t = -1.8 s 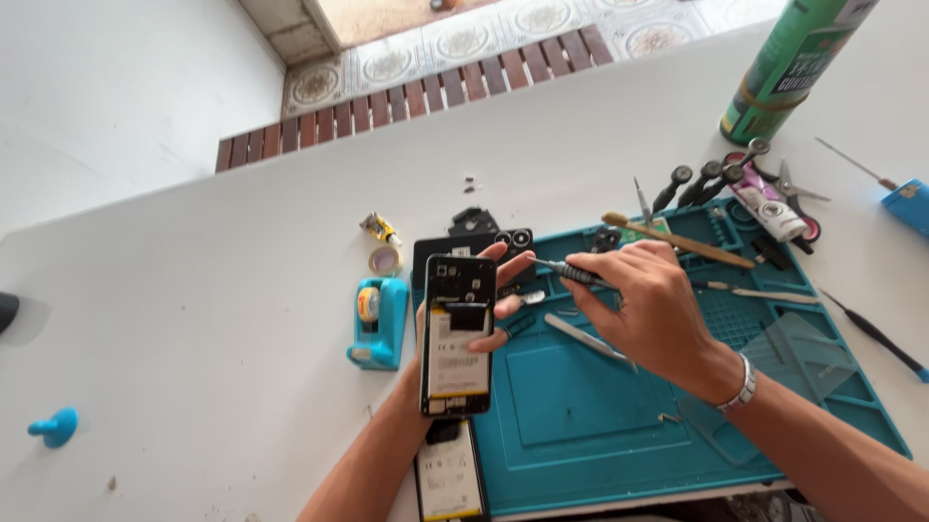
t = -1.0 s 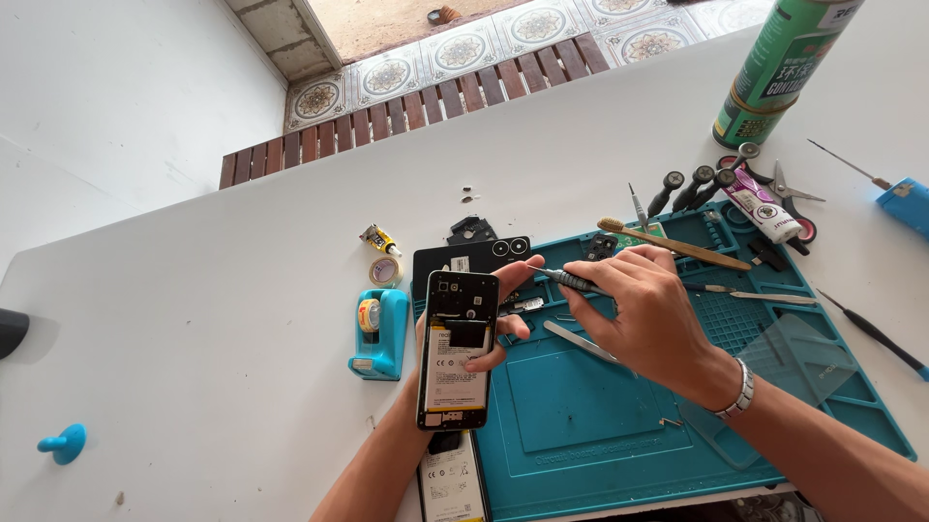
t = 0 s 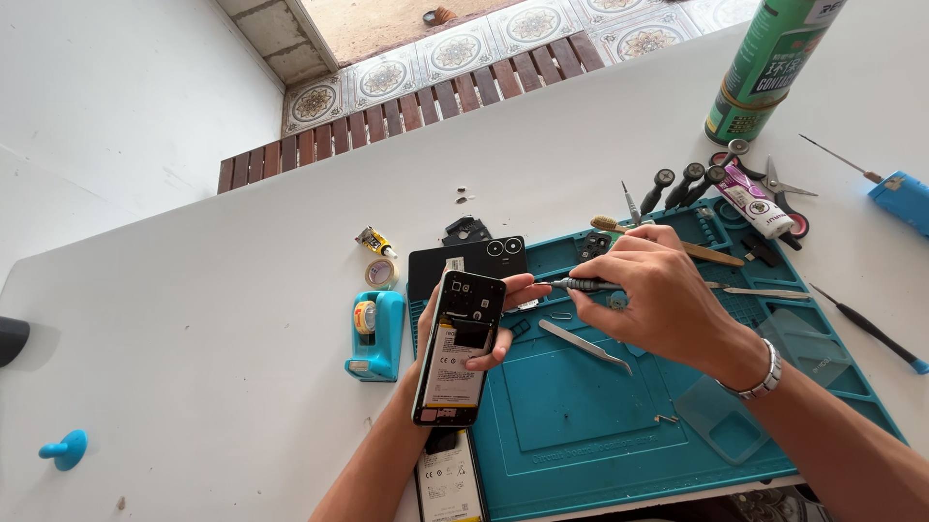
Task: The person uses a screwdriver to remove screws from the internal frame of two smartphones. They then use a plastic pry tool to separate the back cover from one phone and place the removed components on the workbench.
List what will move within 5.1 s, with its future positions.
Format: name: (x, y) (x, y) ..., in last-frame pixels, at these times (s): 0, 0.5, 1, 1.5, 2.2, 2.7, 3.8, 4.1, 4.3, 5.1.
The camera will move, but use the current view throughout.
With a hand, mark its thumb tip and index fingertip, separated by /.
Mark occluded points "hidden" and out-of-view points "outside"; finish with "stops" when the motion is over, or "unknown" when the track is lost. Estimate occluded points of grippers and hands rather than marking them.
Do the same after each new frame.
opened black smartphone with exposed battery: (459, 348) (460, 347) (463, 348) (463, 348) (466, 353) (472, 357) (483, 368) stops
grey precision screwdriver: (581, 284) (586, 280) (590, 281) (589, 279) (565, 289) (556, 298) (566, 304) (560, 306) (557, 309) (551, 311)
left hand: (441, 278)/(524, 275) (434, 271)/(528, 274) (435, 272)/(530, 275) (436, 270)/(531, 273) (444, 272)/(530, 271) (452, 273)/(535, 283) (474, 284)/(533, 305) (476, 280)/(531, 305) (478, 282)/(534, 304) (473, 282)/(535, 296)
right hand: (575, 304)/(576, 279) (582, 298)/(581, 276) (583, 302)/(582, 276) (583, 298)/(583, 275) (566, 306)/(564, 283) (551, 319)/(549, 293) (551, 318)/(555, 305) (545, 323)/(557, 307) (545, 325)/(542, 304) (543, 332)/(537, 298)

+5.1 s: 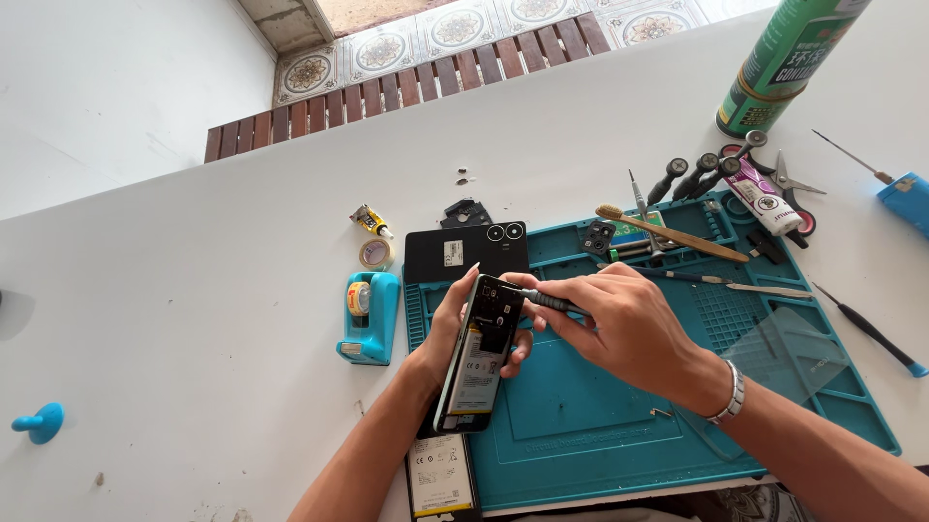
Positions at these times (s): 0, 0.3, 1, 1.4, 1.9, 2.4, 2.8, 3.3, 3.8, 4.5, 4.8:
right hand: (541, 321)/(537, 287) (545, 316)/(540, 290) (541, 317)/(551, 293) (543, 309)/(558, 296) (544, 321)/(547, 295) (542, 314)/(557, 299) (541, 322)/(553, 304) (539, 319)/(552, 303) (546, 321)/(544, 274) (540, 323)/(559, 306) (537, 326)/(552, 311)

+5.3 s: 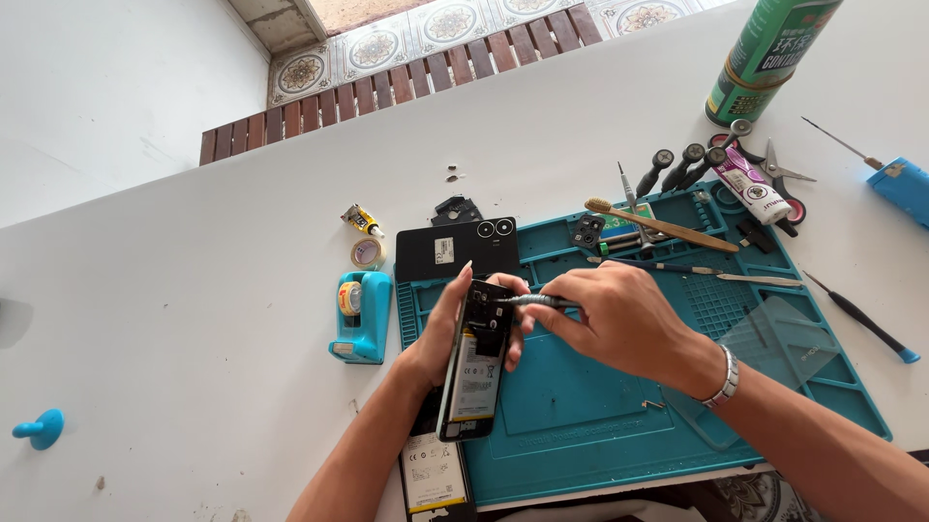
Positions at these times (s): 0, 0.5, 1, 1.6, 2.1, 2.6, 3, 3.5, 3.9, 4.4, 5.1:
grey precision screwdriver: (541, 300) (550, 286) (552, 290) (550, 288) (553, 288) (555, 287) (556, 288) (553, 294) (548, 297) (547, 294) (552, 290)
left hand: (465, 267)/(524, 294) (445, 265)/(514, 280) (448, 266)/(514, 282) (447, 258)/(499, 283) (456, 257)/(500, 290) (454, 256)/(509, 283) (455, 256)/(509, 284) (455, 259)/(514, 288) (451, 265)/(512, 291) (455, 261)/(505, 294) (455, 257)/(508, 288)
right hand: (534, 319)/(548, 305) (544, 308)/(551, 285) (543, 311)/(541, 285) (543, 309)/(546, 284) (547, 308)/(554, 288) (547, 308)/(555, 287) (546, 309)/(553, 289) (543, 310)/(548, 289) (538, 311)/(556, 306) (538, 311)/(553, 296) (542, 308)/(555, 292)

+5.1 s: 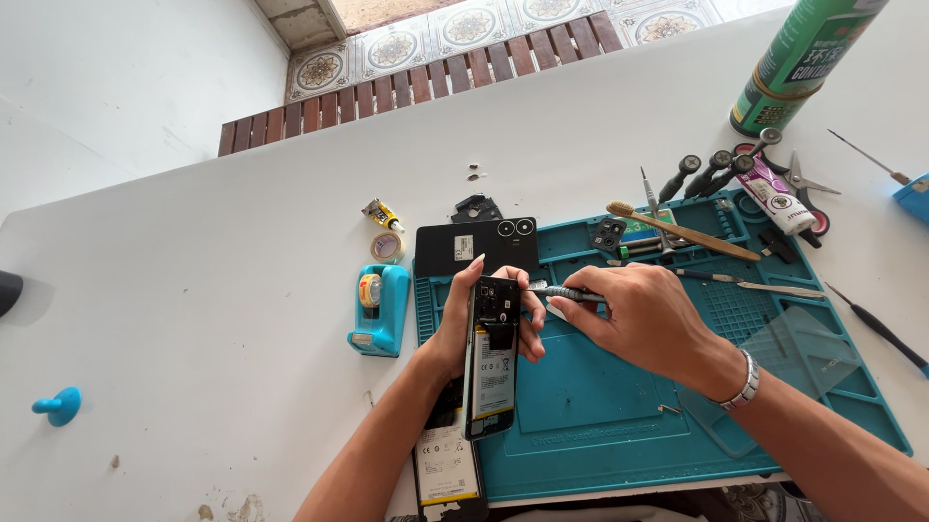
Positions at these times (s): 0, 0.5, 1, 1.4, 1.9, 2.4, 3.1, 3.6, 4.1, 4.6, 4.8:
left hand: (472, 257)/(523, 290) (473, 256)/(521, 288) (474, 255)/(523, 288) (475, 255)/(523, 288) (475, 257)/(528, 292) (473, 257)/(528, 288) (470, 260)/(527, 289) (473, 259)/(533, 286) (477, 253)/(539, 281) stops
right hand: (558, 310)/(570, 295) (555, 312)/(560, 290) (557, 307)/(562, 288) (563, 309)/(559, 284) (556, 309)/(563, 291) (563, 313)/(571, 274) (569, 302)/(582, 301) (556, 310)/(566, 294) (560, 309)/(553, 260) (565, 292)/(567, 277) (562, 298)/(562, 280)

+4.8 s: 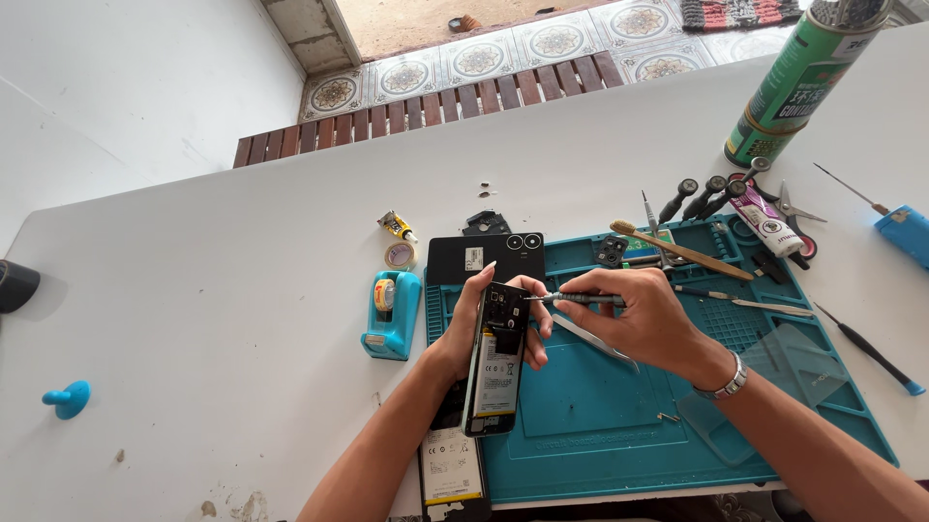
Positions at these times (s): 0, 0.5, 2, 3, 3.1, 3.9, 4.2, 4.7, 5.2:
opened black smartphone with exposed battery: (496, 358) (496, 358) (498, 369) (505, 359) (505, 359) (494, 366) (469, 341) (470, 328) (477, 332)
grey precision screwdriver: (576, 297) (577, 296) (568, 307) (574, 301) (571, 302) (575, 308) (592, 301) (553, 321) (552, 313)
left hand: (486, 264)/(543, 298) (485, 264)/(535, 301) (493, 270)/(532, 311) (508, 265)/(565, 284) (506, 269)/(549, 265) (491, 279)/(541, 264) (438, 270)/(505, 240) (427, 261)/(494, 268) (430, 258)/(512, 283)
right hand: (562, 314)/(563, 297) (560, 310)/(560, 295) (567, 307)/(578, 313) (560, 314)/(570, 297) (559, 324)/(561, 287) (558, 320)/(578, 314) (573, 306)/(595, 308) (546, 343)/(544, 316) (549, 334)/(542, 306)

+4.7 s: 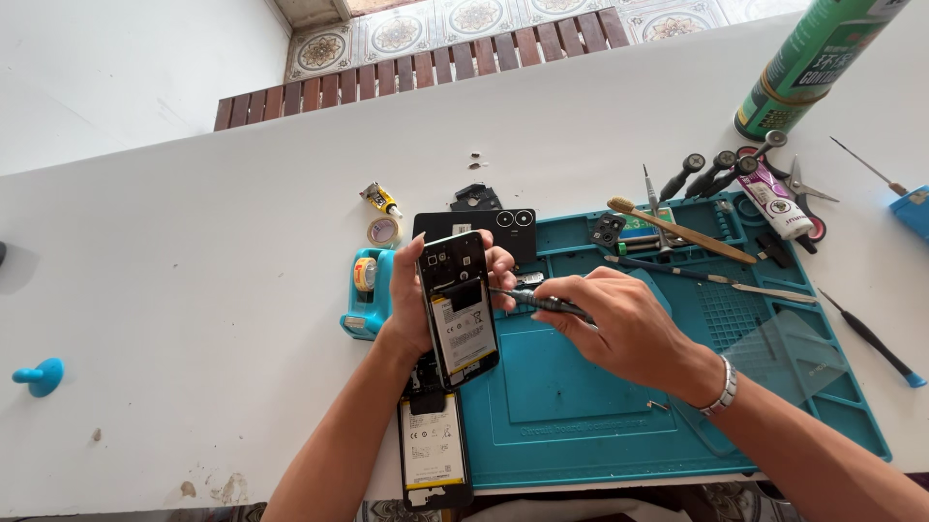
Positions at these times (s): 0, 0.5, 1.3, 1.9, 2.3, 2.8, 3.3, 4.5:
opened black smartphone with exposed battery: (460, 307) (467, 311) (475, 320) (483, 324) (485, 321) (485, 325) stops
left hand: (415, 236)/(486, 245) (418, 233)/(505, 261) (437, 266)/(515, 279) (447, 260)/(523, 286) (454, 252)/(527, 281) (464, 251)/(534, 286) (473, 250)/(545, 292) (473, 247)/(537, 296)
right hand: (538, 324)/(537, 296) (541, 314)/(536, 285) (541, 331)/(550, 293) (548, 315)/(547, 296) (541, 320)/(543, 292) (539, 323)/(553, 298) (551, 300)/(554, 274) (551, 304)/(552, 281)

